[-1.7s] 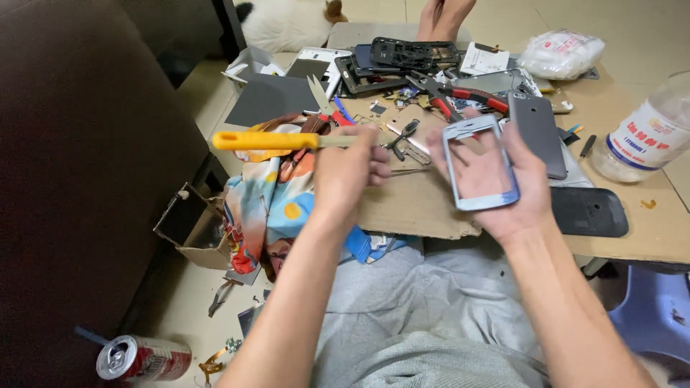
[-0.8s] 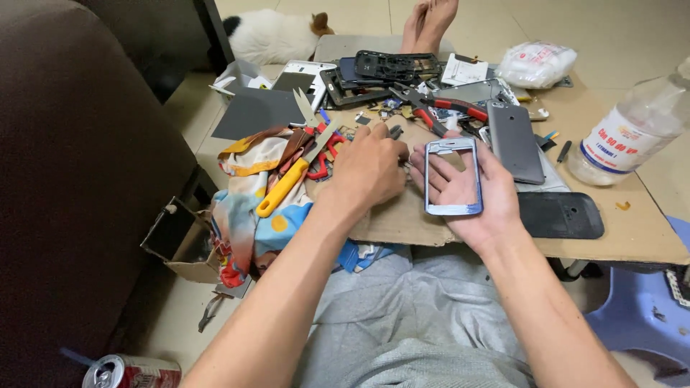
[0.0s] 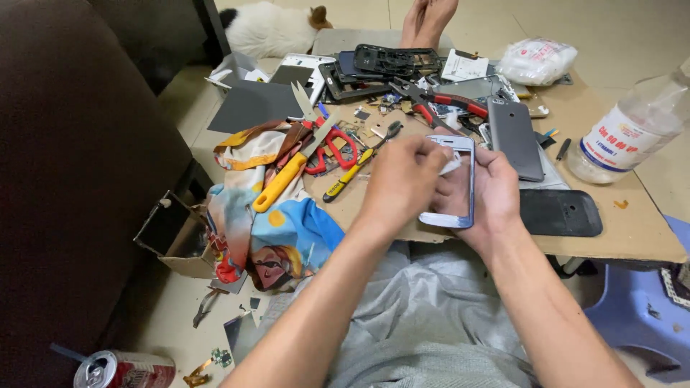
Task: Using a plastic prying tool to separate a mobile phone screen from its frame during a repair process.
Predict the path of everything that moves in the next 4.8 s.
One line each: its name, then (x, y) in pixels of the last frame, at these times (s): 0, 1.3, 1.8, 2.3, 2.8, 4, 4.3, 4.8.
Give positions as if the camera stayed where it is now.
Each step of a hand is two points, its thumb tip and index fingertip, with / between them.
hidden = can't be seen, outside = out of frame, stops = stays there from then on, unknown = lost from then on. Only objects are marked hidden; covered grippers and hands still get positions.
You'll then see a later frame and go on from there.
left hand: (444, 158)/(444, 161) (442, 171)/(451, 162) (442, 168)/(448, 162) (447, 172)/(454, 164) stops
right hand: (483, 143)/(441, 138) (460, 143)/(423, 142) stops

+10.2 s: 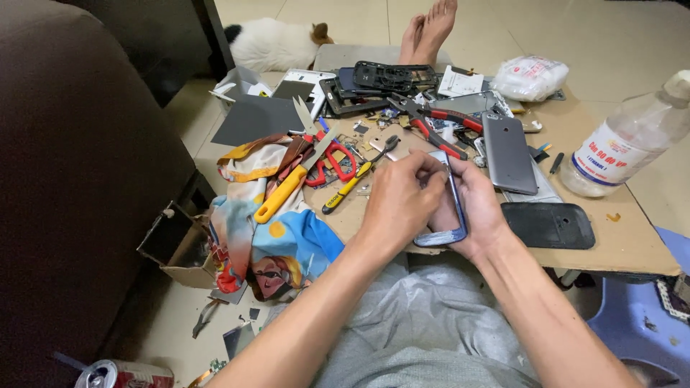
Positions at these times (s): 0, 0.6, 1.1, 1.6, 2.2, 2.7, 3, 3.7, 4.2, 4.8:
silver-blue phone frame: (439, 198) (421, 190) (420, 183) (428, 185) (431, 181) (431, 186) (424, 194) stops
small whitish prying blade: hidden (414, 163) (414, 161) (424, 167) (427, 161) (430, 157) (432, 154) (431, 165) (437, 169) (439, 170)
left hand: (438, 179)/(444, 174) (425, 172)/(424, 159) (418, 169)/(421, 153) (426, 176)/(436, 160) (421, 171)/(428, 155) (427, 166)/(431, 155) (430, 164)/(431, 153) (426, 172)/(428, 162) (435, 177)/(434, 168) (437, 180)/(436, 170)
right hand: (449, 160)/(417, 155) (440, 149)/(404, 154) (446, 136)/(400, 146) (471, 138)/(422, 144) (451, 128)/(410, 134) (461, 134)/(417, 138) (446, 140)/(412, 147) (440, 139)/(413, 157) (440, 138)/(406, 155) (441, 139)/(402, 152)

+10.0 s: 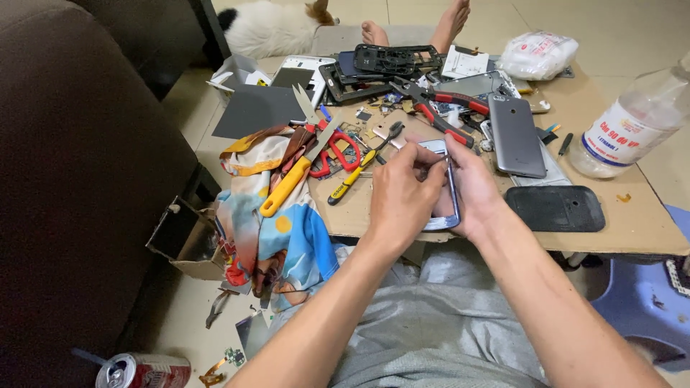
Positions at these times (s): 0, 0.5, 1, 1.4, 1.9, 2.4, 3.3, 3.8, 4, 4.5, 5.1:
small whitish prying blade: hidden hidden (425, 159) (437, 157) hidden hidden hidden hidden hidden hidden (442, 163)
left hand: (439, 170)/(438, 162) (438, 169)/(437, 161) (430, 161)/(411, 150) (435, 159)/(435, 152) (439, 157)/(444, 151) (436, 173)/(436, 159) stops
right hand: (450, 135)/(409, 146) (449, 137)/(408, 149) (447, 123)/(421, 145) (449, 124)/(417, 142) (446, 128)/(408, 145) (449, 117)/(402, 135) (446, 131)/(404, 145) (444, 129)/(411, 149) (445, 127)/(406, 146) (450, 143)/(415, 152) (448, 142)/(413, 146)

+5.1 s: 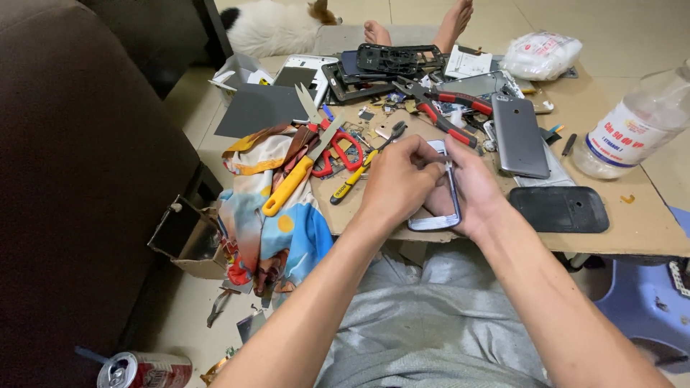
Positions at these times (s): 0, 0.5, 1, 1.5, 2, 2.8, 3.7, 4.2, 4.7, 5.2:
silver-blue phone frame: (432, 185) (435, 184) (434, 186) (436, 188) (436, 187) (437, 187) (435, 185) (445, 181) (466, 192) (465, 197)
left hand: (435, 173)/(440, 162) (440, 175)/(446, 166) (440, 172)/(442, 163) (441, 178)/(446, 168) (441, 174)/(441, 166) (441, 178)/(444, 170) (436, 171)/(439, 164) (398, 145)/(391, 126) (417, 142)/(425, 137) (409, 156)/(420, 145)
right hand: (452, 142)/(416, 146) (457, 137)/(424, 145) (455, 144)/(422, 150) (455, 141)/(423, 147) (454, 142)/(421, 152) (454, 138)/(421, 144) (454, 137)/(417, 142) (477, 126)/(432, 125) (514, 142)/(466, 131) (503, 149)/(457, 139)

